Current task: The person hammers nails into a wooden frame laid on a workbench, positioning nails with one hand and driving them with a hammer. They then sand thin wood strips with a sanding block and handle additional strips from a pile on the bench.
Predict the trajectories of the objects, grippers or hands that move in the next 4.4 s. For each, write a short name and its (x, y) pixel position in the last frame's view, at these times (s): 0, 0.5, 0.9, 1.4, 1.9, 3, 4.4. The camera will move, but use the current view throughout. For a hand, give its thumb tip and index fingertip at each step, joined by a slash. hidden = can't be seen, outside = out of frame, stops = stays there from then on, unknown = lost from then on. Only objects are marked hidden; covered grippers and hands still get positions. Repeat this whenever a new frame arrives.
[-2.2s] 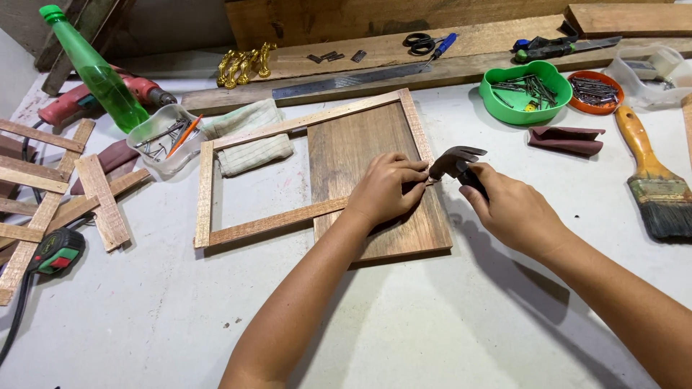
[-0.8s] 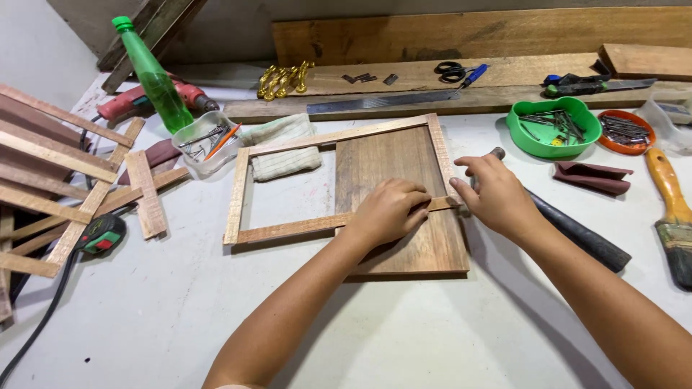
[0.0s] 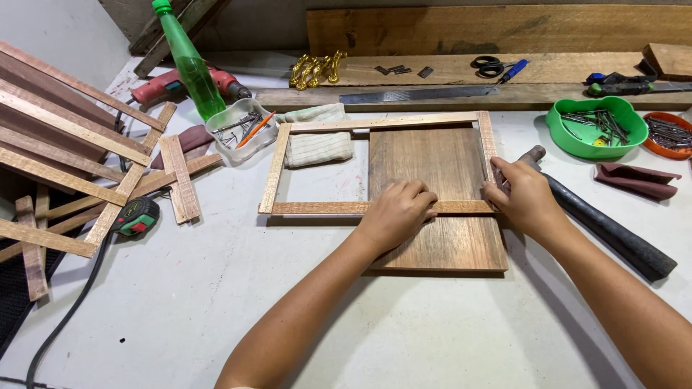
rectangular wooden frame: (382, 164) (390, 118) (390, 81) (391, 86) (387, 87) (385, 79) (385, 79)
left hand: (438, 216)/(432, 200) (444, 173)/(441, 157) (435, 121)/(435, 107) (434, 115)/(430, 105) (438, 124)/(435, 103) outside outside
right hand: (485, 186)/(495, 158) (499, 144)/(511, 120) (482, 104)/(497, 77) (476, 101)/(484, 84) (480, 115)/(493, 96) outside outside

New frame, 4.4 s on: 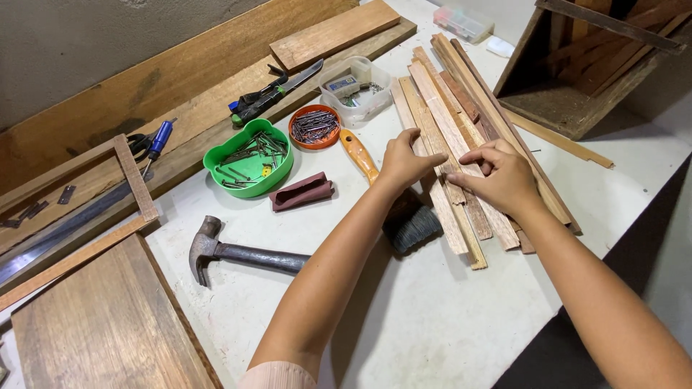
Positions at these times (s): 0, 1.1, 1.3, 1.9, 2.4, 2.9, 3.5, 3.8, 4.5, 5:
thin wood strip with small holes: (443, 172) (443, 172) (453, 172) (433, 147) (389, 153) (236, 264) outside outside outside outside
left hand: (441, 158)/(415, 131) (442, 170)/(441, 161) (459, 174)/(435, 162) (433, 153)/(434, 145) (396, 162)/(390, 153) (257, 249)/(260, 233) (104, 386)/(99, 361) outside outside outside/(88, 383)
right hand: (451, 180)/(464, 164) (471, 171)/(471, 162) (468, 171)/(469, 159) (452, 175)/(450, 159) (399, 163)/(388, 144) (290, 245)/(282, 222) (127, 371)/(105, 354) outside/(59, 379) outside outside/(56, 384)

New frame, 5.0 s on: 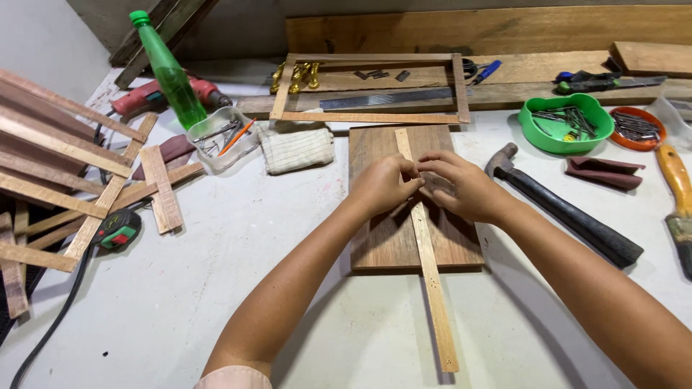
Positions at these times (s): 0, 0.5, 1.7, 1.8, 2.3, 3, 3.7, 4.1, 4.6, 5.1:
folded maroon sandpaper: (603, 173) (597, 170) (536, 159) (502, 157) (402, 165) (398, 159) (397, 144) (399, 148) (404, 177) (398, 147)
thin wood strip with small holes: (423, 232) (423, 232) (423, 232) (423, 232) (420, 229) (413, 229) (413, 229) (413, 220) (415, 225) (413, 226)
left hand: (420, 184)/(416, 182) (606, 188)/(620, 168) (557, 158)/(558, 154) (518, 158)/(520, 146) (401, 205)/(410, 192) (418, 231)/(403, 198) stops
right hand: (435, 193)/(419, 167) (633, 187)/(637, 158) (568, 163)/(570, 153) (531, 163)/(529, 153) (423, 172)/(408, 156) (411, 162)/(394, 154) (410, 149)/(393, 141) (412, 149)/(397, 142) (418, 187)/(402, 173) (414, 151)/(395, 144)

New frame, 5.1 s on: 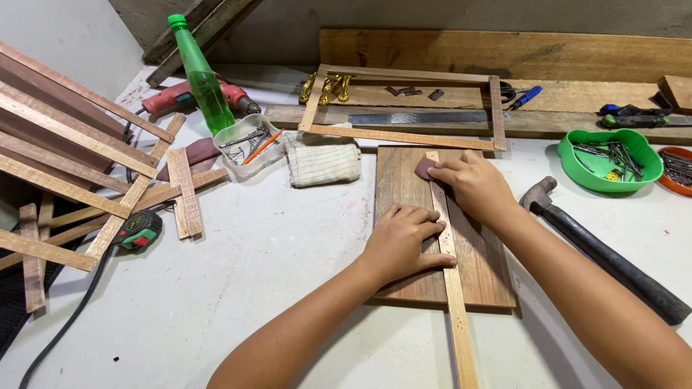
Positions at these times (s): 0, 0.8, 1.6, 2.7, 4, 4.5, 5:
folded maroon sandpaper: (428, 170) (424, 201) (416, 175) (418, 199) (416, 183) (416, 176) (420, 176)
thin wood strip with small holes: (449, 261) (437, 266) (425, 224) (425, 224) (426, 222) (427, 222) (429, 198)
left hand: (455, 266)/(440, 229) (445, 250)/(443, 235) (430, 238)/(427, 224) (430, 246)/(424, 235) (431, 248)/(424, 235) (440, 263)/(423, 241) (432, 249)/(420, 230)
right hand: (451, 180)/(432, 170) (448, 219)/(430, 200) (440, 187)/(422, 173) (442, 211)/(424, 199) (437, 193)/(422, 183) (439, 186)/(421, 176) (443, 191)/(426, 175)

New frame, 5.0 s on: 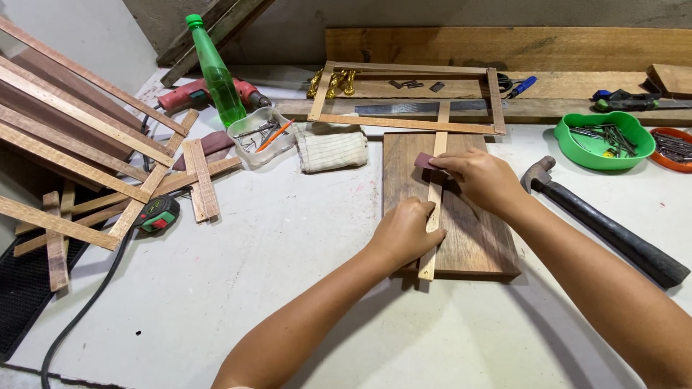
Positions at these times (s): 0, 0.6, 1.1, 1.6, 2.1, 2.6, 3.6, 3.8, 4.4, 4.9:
folded maroon sandpaper: (427, 162) (437, 159) (438, 197) (436, 156) (438, 168) (432, 161) (433, 151) (433, 190) (434, 191) (436, 217)
thin wood strip with small holes: (437, 184) (441, 185) (445, 190) (444, 190) (447, 191) (442, 188) (437, 161) (440, 160) (440, 161) (431, 160)
left hand: (441, 232)/(428, 214) (432, 235)/(436, 217) (449, 252)/(449, 231) (448, 252)/(450, 229) (454, 269)/(451, 231) (451, 296)/(454, 253) (439, 239)/(437, 235) (441, 242)/(436, 237) (445, 245)/(434, 225) (445, 237)/(444, 188)
right hand: (450, 176)/(434, 161) (462, 168)/(443, 160) (467, 215)/(444, 198) (458, 164)/(443, 157) (462, 178)/(443, 168) (460, 170)/(439, 160) (454, 159)/(439, 153) (457, 205)/(439, 190) (457, 208)/(439, 193) (462, 232)/(440, 218)

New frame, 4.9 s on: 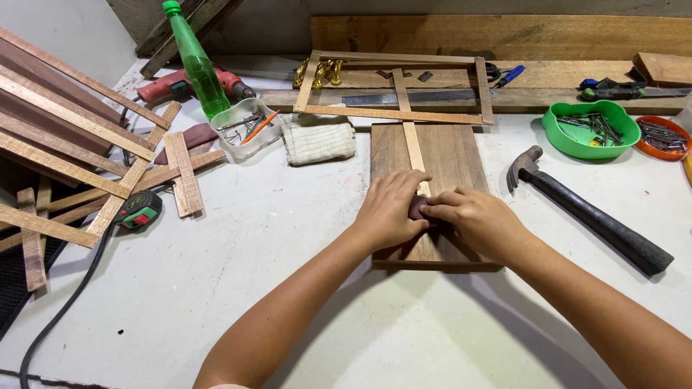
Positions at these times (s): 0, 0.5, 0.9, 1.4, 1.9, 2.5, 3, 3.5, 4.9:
folded maroon sandpaper: (419, 207) (447, 197) (457, 181) (456, 182) (454, 178) (455, 175) (450, 161) (417, 156) (424, 184)
thin wood strip with small holes: (414, 149) (412, 149) (416, 149) (415, 161) (430, 192) (436, 239) (434, 253) stops
left hand: (429, 227)/(428, 178) (416, 214)/(422, 190) (444, 192)/(417, 170) (423, 195)/(404, 160) (418, 178)/(437, 167) (444, 219)/(448, 199) (437, 231)/(431, 195) (436, 234)/(431, 206) (440, 240)/(433, 212)
right hand: (446, 222)/(424, 208) (471, 214)/(451, 195) (475, 200)/(464, 181) (477, 200)/(462, 181) (472, 198)/(460, 178) (479, 192)/(464, 174) (469, 179)/(459, 161) (441, 166)/(423, 156) (452, 202)/(429, 186)

